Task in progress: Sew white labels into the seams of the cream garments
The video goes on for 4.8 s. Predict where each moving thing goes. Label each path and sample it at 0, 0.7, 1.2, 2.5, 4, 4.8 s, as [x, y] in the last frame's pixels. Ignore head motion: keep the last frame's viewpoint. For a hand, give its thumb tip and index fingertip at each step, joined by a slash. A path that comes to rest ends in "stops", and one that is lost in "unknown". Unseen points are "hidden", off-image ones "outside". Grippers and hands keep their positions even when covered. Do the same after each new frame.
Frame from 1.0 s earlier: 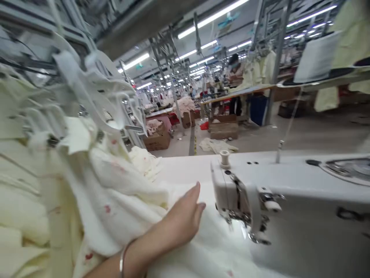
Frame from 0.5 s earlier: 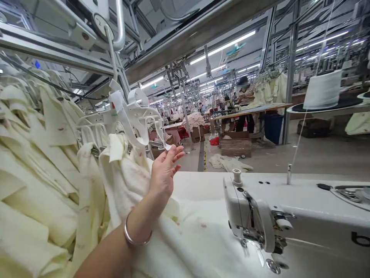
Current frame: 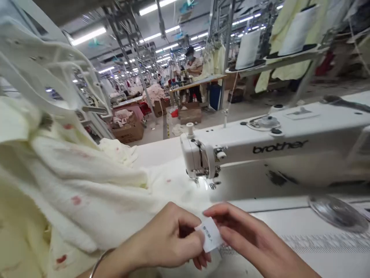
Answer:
cream garment with pink print: [110, 205] [110, 205] [134, 195] [146, 192] [140, 186] [139, 184]
white label: [209, 234] [190, 198] hidden [206, 202] [202, 188] [201, 187]
left hand: [204, 242]/[211, 268] [193, 199]/[188, 205] [185, 188]/[188, 193] [198, 200]/[197, 198] [193, 209]/[202, 197] [190, 206]/[199, 195]

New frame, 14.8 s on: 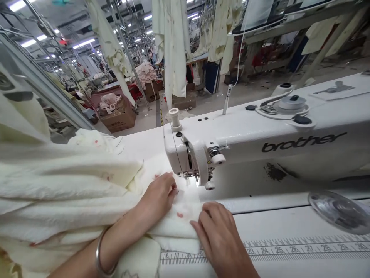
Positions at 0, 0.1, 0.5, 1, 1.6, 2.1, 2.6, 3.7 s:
cream garment with pink print: [95, 201] [99, 202] [106, 198] [108, 198] [106, 197] [108, 197] [102, 193] [105, 190]
white label: [187, 197] [187, 195] [193, 200] [193, 200] [194, 203] [194, 202] [190, 185] [187, 183]
left hand: [173, 189]/[175, 194] [182, 190]/[181, 195] [189, 196]/[187, 200] [189, 196]/[187, 200] [189, 230]/[194, 205] [188, 228]/[195, 206] [181, 211]/[187, 195] [180, 200]/[185, 195]
right hand: [199, 218]/[199, 228] [202, 219]/[202, 227] [203, 224]/[198, 205] stops

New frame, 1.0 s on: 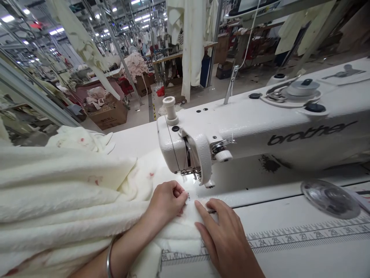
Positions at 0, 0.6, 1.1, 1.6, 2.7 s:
cream garment with pink print: [95, 205] [93, 204] [96, 203] [89, 199] [91, 195]
white label: [191, 197] [191, 201] [192, 200] [187, 182] [184, 180]
left hand: [186, 193]/[184, 198] [188, 230]/[192, 203] [186, 227]/[193, 203] [178, 210]/[184, 192] [176, 199]/[182, 192]

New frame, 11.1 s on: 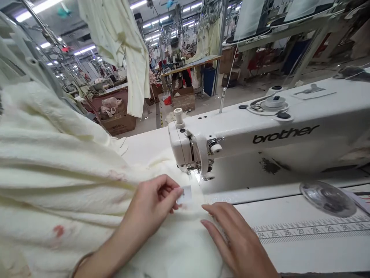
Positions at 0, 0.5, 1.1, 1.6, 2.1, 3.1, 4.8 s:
cream garment with pink print: [90, 197] [113, 191] [122, 182] [124, 183] [123, 182] [121, 182] [114, 184]
white label: [184, 195] [196, 188] [196, 187] [197, 188] [197, 186] [196, 186] [191, 181]
left hand: [187, 190]/[183, 197] [192, 183]/[190, 188] [193, 184]/[192, 188] [193, 185]/[190, 187] [192, 184]/[190, 189] [188, 202]/[195, 189] [180, 201]/[191, 187]
right hand: [208, 218]/[201, 212] [206, 205]/[204, 197] [204, 204]/[199, 189] [211, 202]/[211, 198] [218, 203]/[200, 190] [224, 207]/[200, 190] unknown

